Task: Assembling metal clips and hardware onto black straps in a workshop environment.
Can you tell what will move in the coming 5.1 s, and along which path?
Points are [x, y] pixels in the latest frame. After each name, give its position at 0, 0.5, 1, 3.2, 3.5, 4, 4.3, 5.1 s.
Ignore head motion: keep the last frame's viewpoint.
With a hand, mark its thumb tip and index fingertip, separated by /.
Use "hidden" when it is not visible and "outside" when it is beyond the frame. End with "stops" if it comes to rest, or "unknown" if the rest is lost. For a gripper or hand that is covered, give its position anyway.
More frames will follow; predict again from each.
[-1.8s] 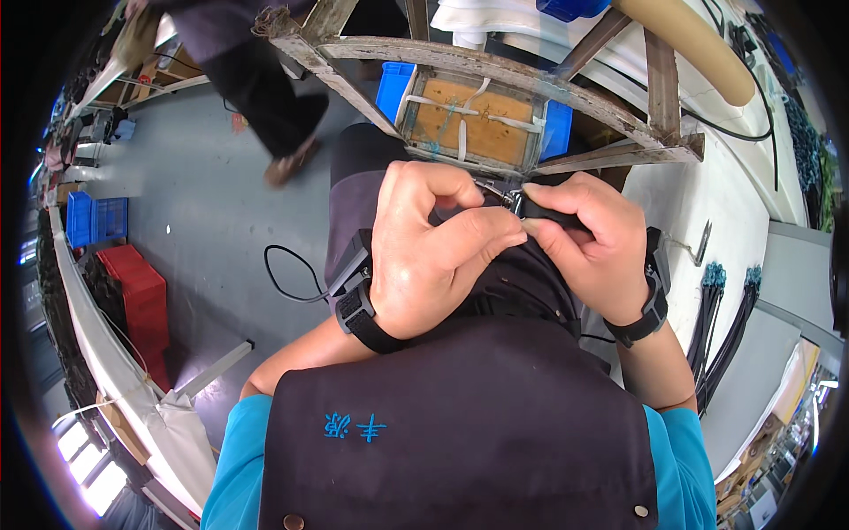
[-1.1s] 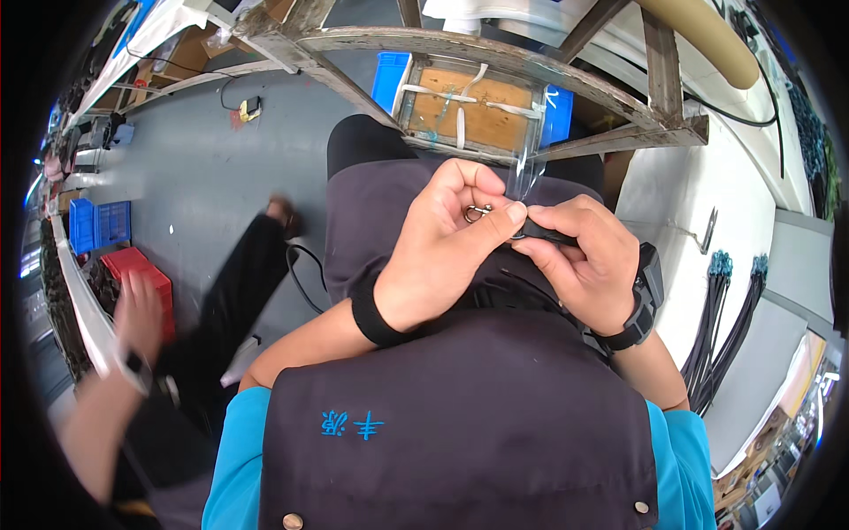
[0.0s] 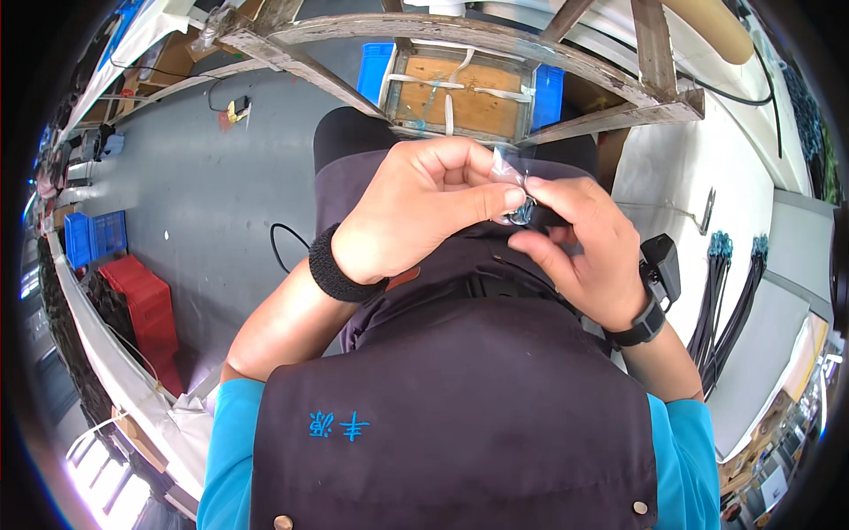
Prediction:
black strap with metal snap hook: [544, 216] [554, 228] [559, 210] [558, 206] [561, 213] [552, 221] [555, 222] [543, 240]
strip of clear blue plastic film: [508, 162] [533, 130] [543, 130] [519, 127] [509, 147] [509, 147] [504, 152] [504, 173]
left hand: [504, 196]/[512, 178] [538, 161]/[542, 160] [529, 218]/[541, 174] [503, 168]/[510, 162] [496, 165]/[510, 163] [479, 170]/[492, 166] [474, 168]/[488, 168] [485, 240]/[482, 194]
right hand: [521, 235]/[532, 180] [549, 243]/[559, 214] [557, 193]/[571, 223] [541, 210]/[543, 183] [548, 222]/[548, 202] [554, 230]/[556, 205] [550, 233]/[554, 205] [529, 221]/[541, 260]

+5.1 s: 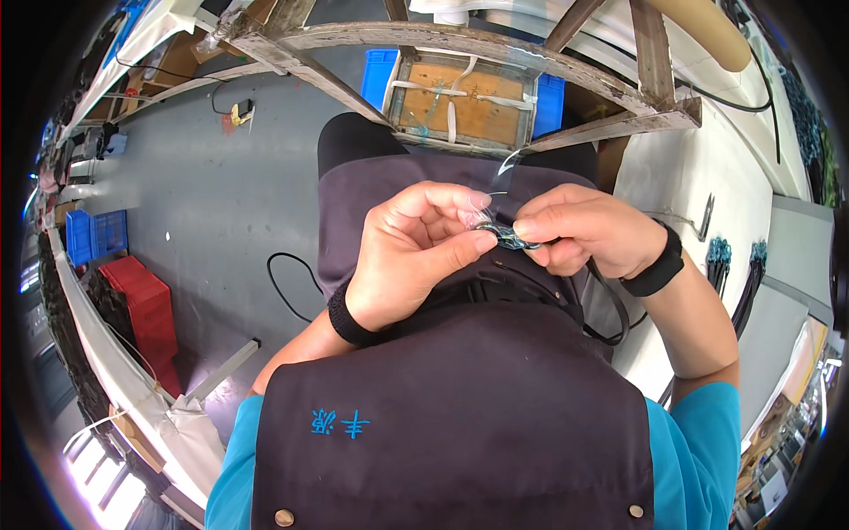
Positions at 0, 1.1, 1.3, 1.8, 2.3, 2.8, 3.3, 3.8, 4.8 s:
black strap with metal snap hook: [537, 244] [534, 250] [535, 255] [533, 253] [532, 260] [513, 236] [529, 308] [746, 400] hidden
metal thread snips: [707, 217] [582, 226] [509, 217] [578, 209] [700, 212] [706, 222] stops
strip of clear blue plastic film: [500, 179] [466, 183] [476, 180] [467, 213] hidden hidden hidden hidden hidden
left hand: [482, 244]/[478, 199] [454, 236]/[457, 202] [461, 238]/[456, 205] [456, 239]/[448, 201] [451, 233]/[443, 197] [481, 207]/[474, 176] [492, 265]/[489, 248] [476, 235]/[485, 175] [481, 213]/[485, 194]
right hand: [524, 225]/[536, 263] [594, 217]/[576, 227] [533, 214]/[534, 232] [596, 196]/[571, 222] [693, 224]/[703, 223] [517, 252]/[527, 206] [529, 263]/[485, 303] [791, 365]/[776, 346] [715, 259]/[737, 261]

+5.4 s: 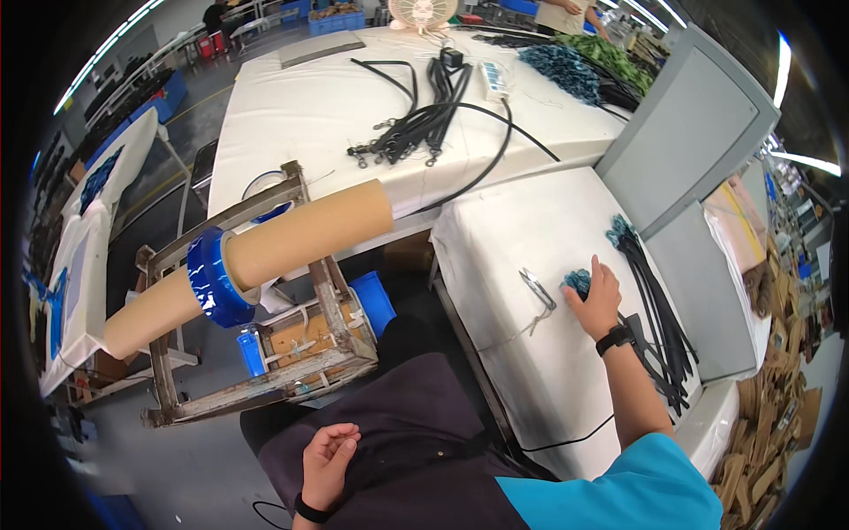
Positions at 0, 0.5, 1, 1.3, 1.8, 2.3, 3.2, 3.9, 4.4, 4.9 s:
black strap with metal snap hook: hidden hidden [471, 111] [528, 100] [395, 451] [363, 462] [355, 463] [325, 437] stops
left hand: [353, 441]/[351, 427] [346, 438]/[343, 425] [335, 432]/[334, 419] [331, 429]/[329, 416] [327, 458]/[362, 410] [314, 469]/[308, 463] [310, 460]/[316, 465] [320, 454]/[321, 443] [328, 465]/[324, 453] [330, 472]/[321, 467]
right hand: [571, 289]/[598, 259] [430, 170]/[426, 165] [396, 117]/[397, 111] [508, 10]/[505, 5] [396, 451]/[388, 466] [393, 469]/[381, 448] [359, 469]/[346, 457] [323, 450]/[313, 434] [325, 451]/[312, 436] [332, 451]/[319, 438]

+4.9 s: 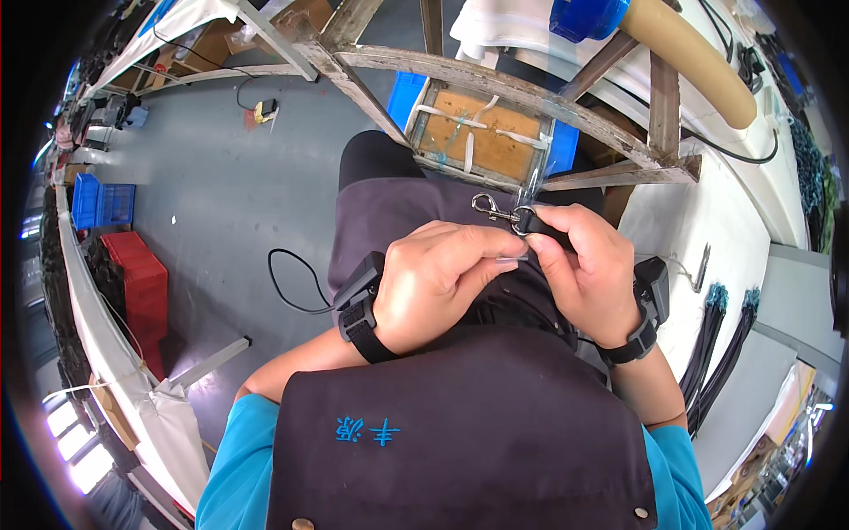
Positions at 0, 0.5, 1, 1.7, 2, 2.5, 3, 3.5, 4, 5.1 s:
black strap with metal snap hook: [544, 228] [538, 239] [530, 258] [538, 253] [557, 259] [570, 254] [564, 248] [568, 255] [570, 252] [570, 266]
strip of clear blue plastic film: [531, 188] [539, 176] [536, 207] [543, 202] [532, 205] [552, 170] [538, 192] [561, 172] [538, 199] [553, 210]
left hand: [503, 262]/[508, 250] [518, 229]/[514, 217] [523, 227]/[515, 210] [530, 238]/[530, 231] [530, 234]/[529, 230] [545, 217]/[547, 214] [528, 234]/[532, 220] [539, 224]/[543, 222] [534, 232]/[537, 225] [528, 265]/[536, 243]
right hand: [536, 242]/[543, 216] [531, 251]/[537, 230] [522, 270]/[537, 249] [544, 247]/[556, 246] [533, 274]/[550, 232] [556, 261]/[570, 242] [548, 254]/[566, 222] [559, 262]/[570, 256] [550, 261]/[562, 224] [548, 276]/[561, 245]

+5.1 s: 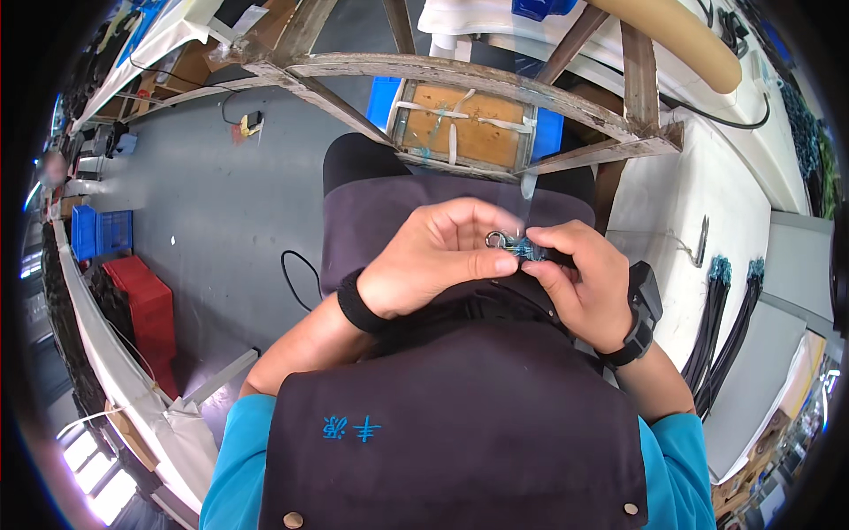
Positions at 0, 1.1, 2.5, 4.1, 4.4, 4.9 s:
black strap with metal snap hook: [549, 253] [528, 271] [534, 271] [812, 408] [723, 352] hidden
metal thread snips: [702, 241] [702, 241] [582, 240] [702, 231] stops
strip of clear blue plastic film: [527, 196] [471, 198] hidden hidden hidden hidden
left hand: [504, 257]/[513, 232] [474, 253]/[483, 223] [472, 255]/[478, 234] [463, 205]/[472, 194] [466, 215]/[475, 206] [489, 228]/[492, 218]
right hand: [528, 265]/[536, 232] [551, 237]/[543, 234] [584, 228]/[569, 232] [810, 399]/[811, 410] [737, 312]/[738, 310] [732, 288]/[736, 286]

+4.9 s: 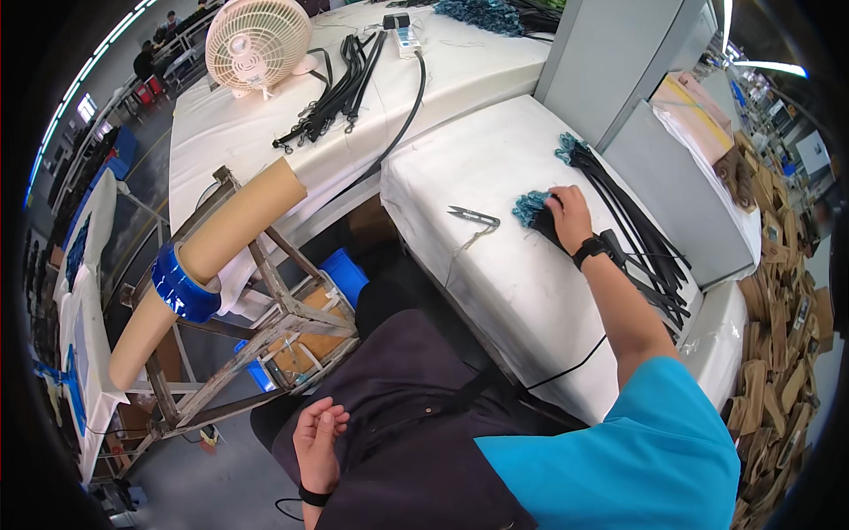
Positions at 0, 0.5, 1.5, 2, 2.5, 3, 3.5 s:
bundle of black straps with blue-wrapped clips: [604, 262] [604, 262] [578, 243] [586, 236] [586, 258] [573, 222] outside
left hand: [325, 413]/[328, 402] [326, 414]/[328, 400] [292, 431]/[292, 415] [232, 390]/[245, 383] [261, 378]/[270, 387] [258, 372]/[268, 393] [292, 405]/[293, 408]
right hand: [552, 200]/[553, 193] [533, 225]/[558, 188] [552, 232]/[554, 235] [550, 239]/[558, 237] [551, 262]/[555, 263] [520, 219]/[529, 220] unknown

